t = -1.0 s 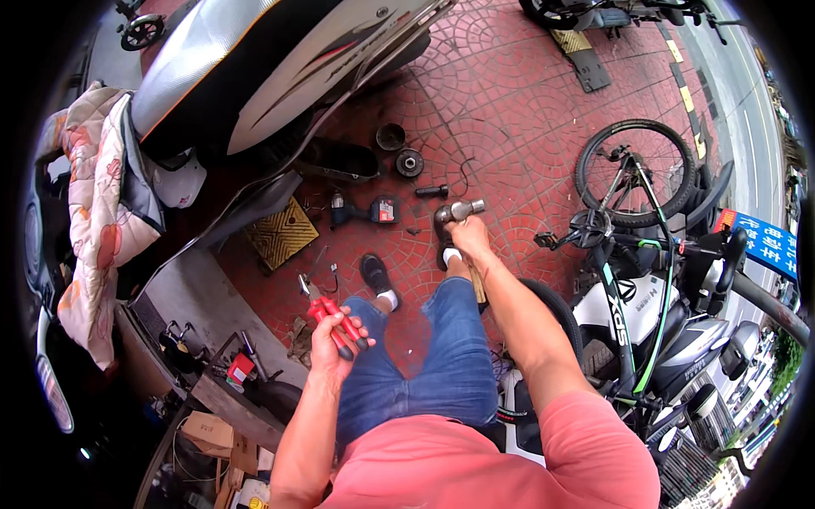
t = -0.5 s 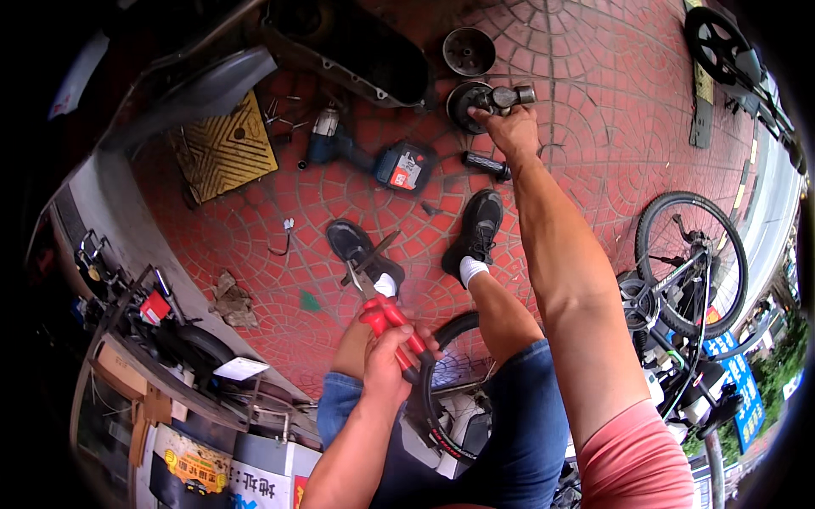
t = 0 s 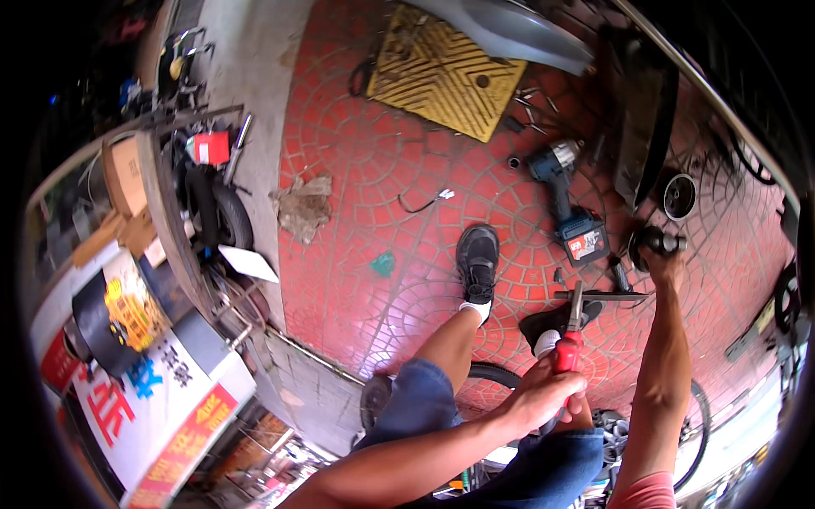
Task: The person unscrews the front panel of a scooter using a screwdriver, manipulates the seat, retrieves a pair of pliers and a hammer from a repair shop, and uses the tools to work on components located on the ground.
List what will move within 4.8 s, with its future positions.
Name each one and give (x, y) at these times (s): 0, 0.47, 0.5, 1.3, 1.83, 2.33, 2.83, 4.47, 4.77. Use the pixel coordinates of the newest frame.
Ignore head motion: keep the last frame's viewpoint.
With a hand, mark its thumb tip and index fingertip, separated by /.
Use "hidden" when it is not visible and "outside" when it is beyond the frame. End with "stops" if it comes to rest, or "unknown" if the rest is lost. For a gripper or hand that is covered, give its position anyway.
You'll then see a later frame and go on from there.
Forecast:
red-handled pliers: (569, 346) (438, 396) (421, 393) (165, 228) (162, 226) (178, 214) (194, 221) hidden hidden
ball-peen hammer with wooden handle: (667, 252) (670, 365) (672, 364) (495, 133) (453, 99) (446, 73) (446, 73) hidden hidden
round metal clutch pulley assembly: (649, 247) (604, 375) (600, 379) (279, 142) (303, 102) (305, 105) (305, 105) hidden hidden
thin metal rod: (599, 295) (380, 355) (358, 355) (149, 209) (155, 199) hidden hidden hidden hidden
left hand: (582, 382)/(582, 370) (402, 437)/(420, 424) (381, 436)/(398, 423) (157, 227)/(163, 237) (156, 212)/(165, 220) (165, 209)/(170, 224) (213, 336)/(225, 355) (78, 92)/(80, 92) unknown
right hand: (645, 249)/(669, 241) (623, 357)/(640, 355) (620, 360)/(639, 361) (296, 140)/(364, 100) (323, 111)/(367, 89) (348, 129)/(352, 136) (326, 179)/(351, 174) unknown

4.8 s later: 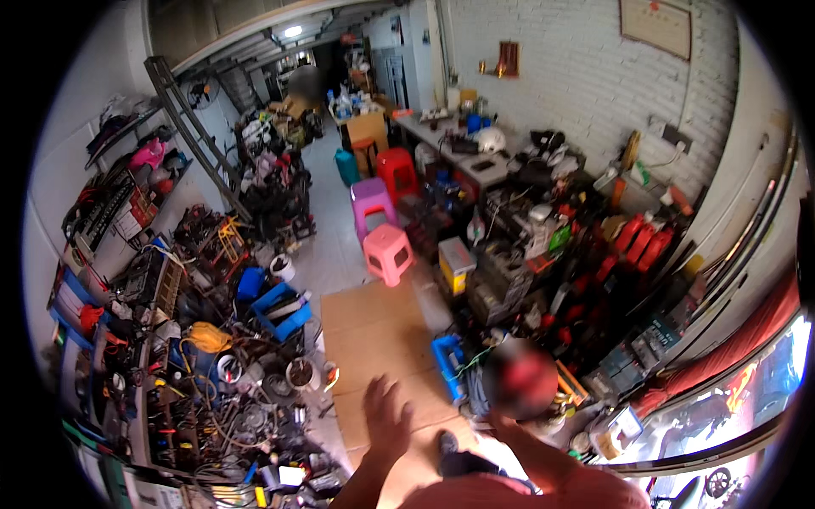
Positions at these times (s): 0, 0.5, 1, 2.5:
black smartphone: (483, 165) (483, 165) (483, 165) (467, 249)
left hand: (413, 406)/(401, 385) (340, 294)/(357, 297) (416, 235)/(420, 246) (467, 248)/(465, 257)
right hand: (495, 408)/(481, 418) (323, 269)/(320, 255) (483, 352)/(490, 356) (417, 302)/(419, 313)

